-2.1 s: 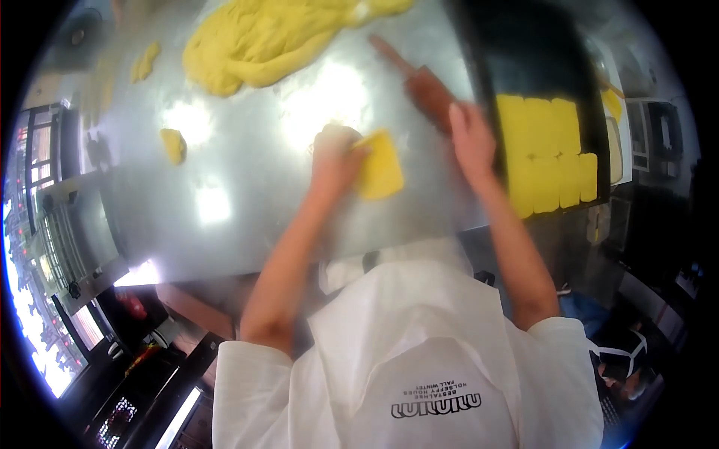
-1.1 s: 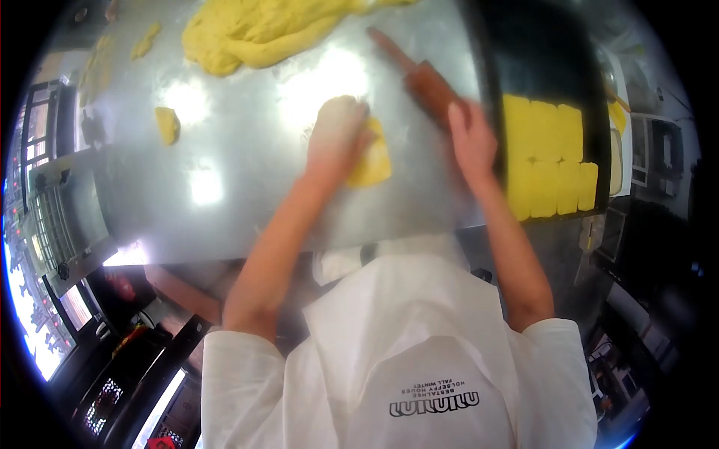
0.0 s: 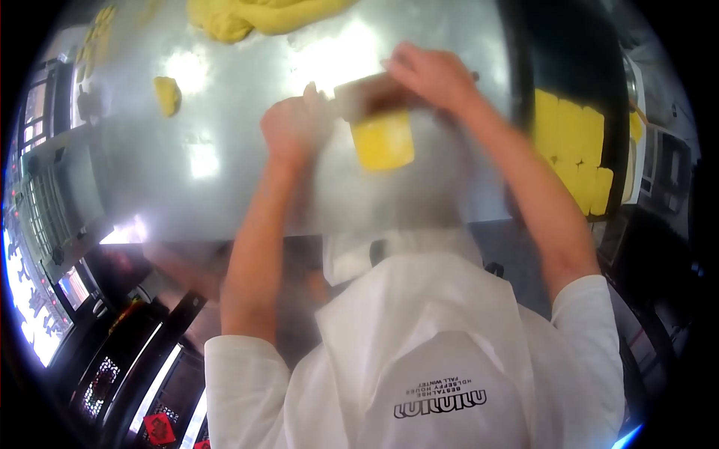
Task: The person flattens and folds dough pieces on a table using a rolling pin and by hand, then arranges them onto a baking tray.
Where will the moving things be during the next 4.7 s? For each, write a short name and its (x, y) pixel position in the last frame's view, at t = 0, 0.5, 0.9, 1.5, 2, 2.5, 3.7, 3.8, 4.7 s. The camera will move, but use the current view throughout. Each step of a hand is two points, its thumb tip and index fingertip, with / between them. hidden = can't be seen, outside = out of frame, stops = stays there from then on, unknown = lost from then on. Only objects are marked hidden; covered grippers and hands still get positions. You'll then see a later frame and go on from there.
wooden rolling pin: (374, 97) (381, 116) (392, 141) (454, 79) (454, 79) (454, 79) (454, 79) (454, 79) (460, 68)
left hand: (315, 90)/(307, 117) (322, 121)/(314, 140) (320, 132)/(320, 146) (359, 109)/(348, 110) (343, 108)/(340, 102) (346, 144)/(331, 107) (392, 202)/(389, 154) (404, 192)/(394, 139) (360, 109)/(356, 84)
right hand: (388, 72)/(402, 64) (395, 120)/(408, 81) (414, 128)/(427, 100) (421, 110)/(423, 97) (393, 96)/(376, 96) (388, 162)/(402, 154) (422, 161)/(431, 159) (430, 154)/(434, 152) (462, 94)/(477, 58)

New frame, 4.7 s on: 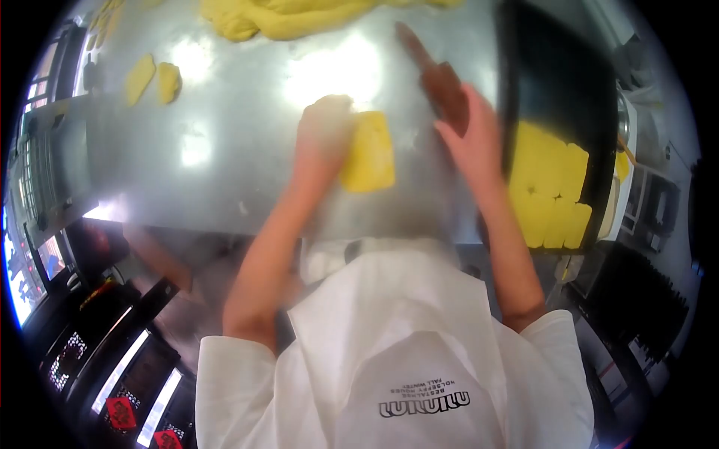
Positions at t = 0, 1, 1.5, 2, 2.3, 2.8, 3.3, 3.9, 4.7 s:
wooden rolling pin: (447, 95) (452, 98) (448, 99) (444, 93) (383, 147) (376, 146) (383, 143) (431, 81) (429, 81)
left hand: (346, 124)/(345, 99) (374, 164)/(375, 140) (387, 125)/(379, 101) (401, 140)/(374, 98) (303, 144)/(300, 135) (313, 148)/(306, 161) (318, 152)/(306, 143) (417, 179)/(384, 127) (367, 190)/(355, 145)
right hand: (445, 120)/(464, 87) (446, 123)/(475, 96) (445, 125)/(472, 94) (439, 121)/(466, 92) (402, 162)/(400, 118) (385, 152)/(392, 107) (401, 136)/(414, 108) (450, 97)/(460, 86) (391, 175)/(412, 162)

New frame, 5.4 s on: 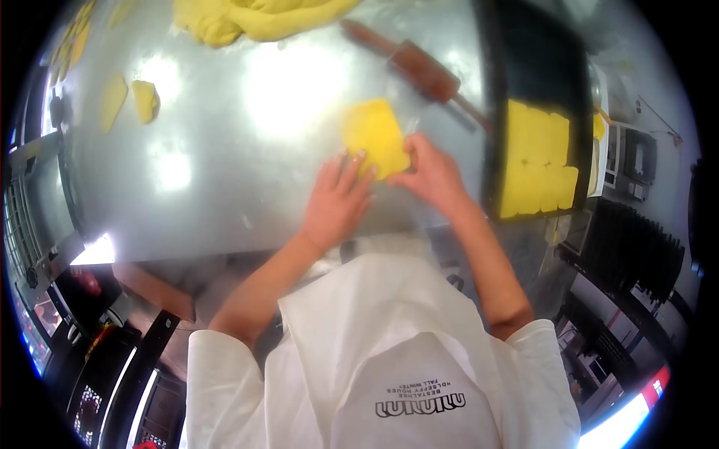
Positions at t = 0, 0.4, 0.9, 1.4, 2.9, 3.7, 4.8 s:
flat yellow dough piece: (376, 139) (374, 139) (385, 143) (436, 162) (578, 146) (578, 149) (577, 142)
left hand: (370, 198)/(374, 169) (361, 196)/(367, 166) (370, 117)/(365, 100) (435, 162)/(430, 150) (587, 135)/(584, 129) (580, 133)/(587, 122) (568, 177)/(577, 162)
right hand: (393, 177)/(411, 153) (400, 169)/(419, 153) (416, 167)/(425, 160) (438, 176)/(445, 147) (584, 163)/(580, 168) (585, 174)/(582, 173) (581, 173)/(589, 168)

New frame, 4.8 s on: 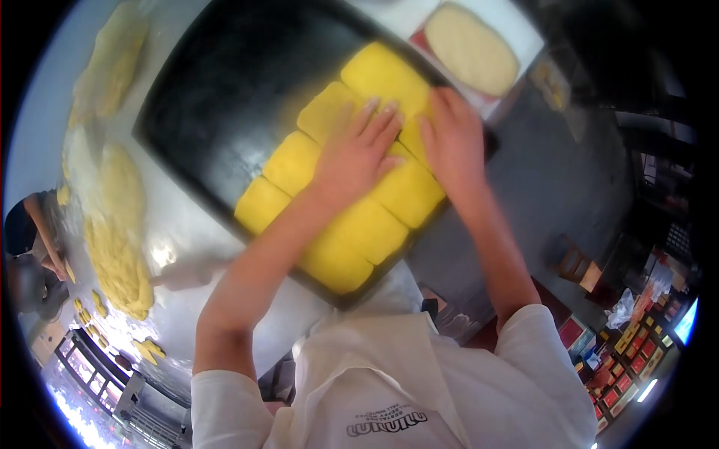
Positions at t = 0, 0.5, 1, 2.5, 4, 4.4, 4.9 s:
wooden rolling pin: (191, 273) (191, 273) (191, 273) (189, 270) (173, 263) (191, 248) (190, 266)
flat yellow dough piece: (154, 348) (154, 348) (154, 348) hidden (174, 298) (193, 307) (217, 318)
left hand: (400, 159)/(398, 117) (394, 159)/(395, 117) (302, 270)/(293, 247) (150, 347)/(147, 353) (183, 309)/(178, 307) (186, 323)/(178, 317) (206, 332)/(191, 329)
right hand: (422, 120)/(430, 95) (417, 123)/(423, 96) (346, 111)/(350, 74) (208, 277)/(187, 262) (187, 284)/(192, 255) (205, 273)/(213, 244) (206, 286)/(205, 254)

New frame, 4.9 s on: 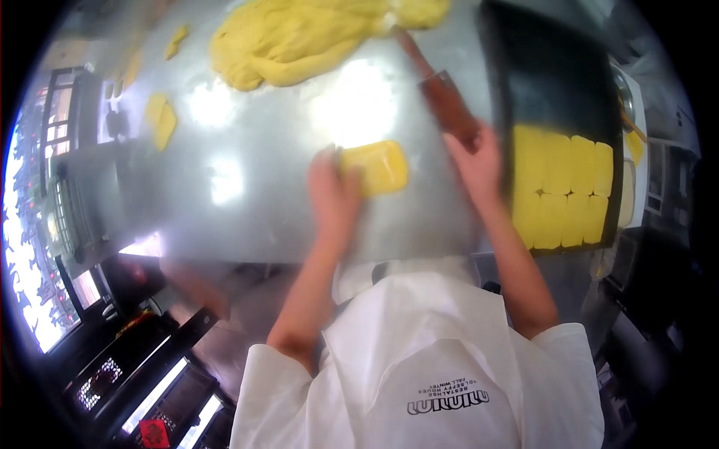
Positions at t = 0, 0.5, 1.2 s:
flat yellow dough piece: (373, 168) (359, 172) (369, 179)
left hand: (356, 168)/(333, 148) (409, 159)/(377, 129) (445, 151)/(392, 123)

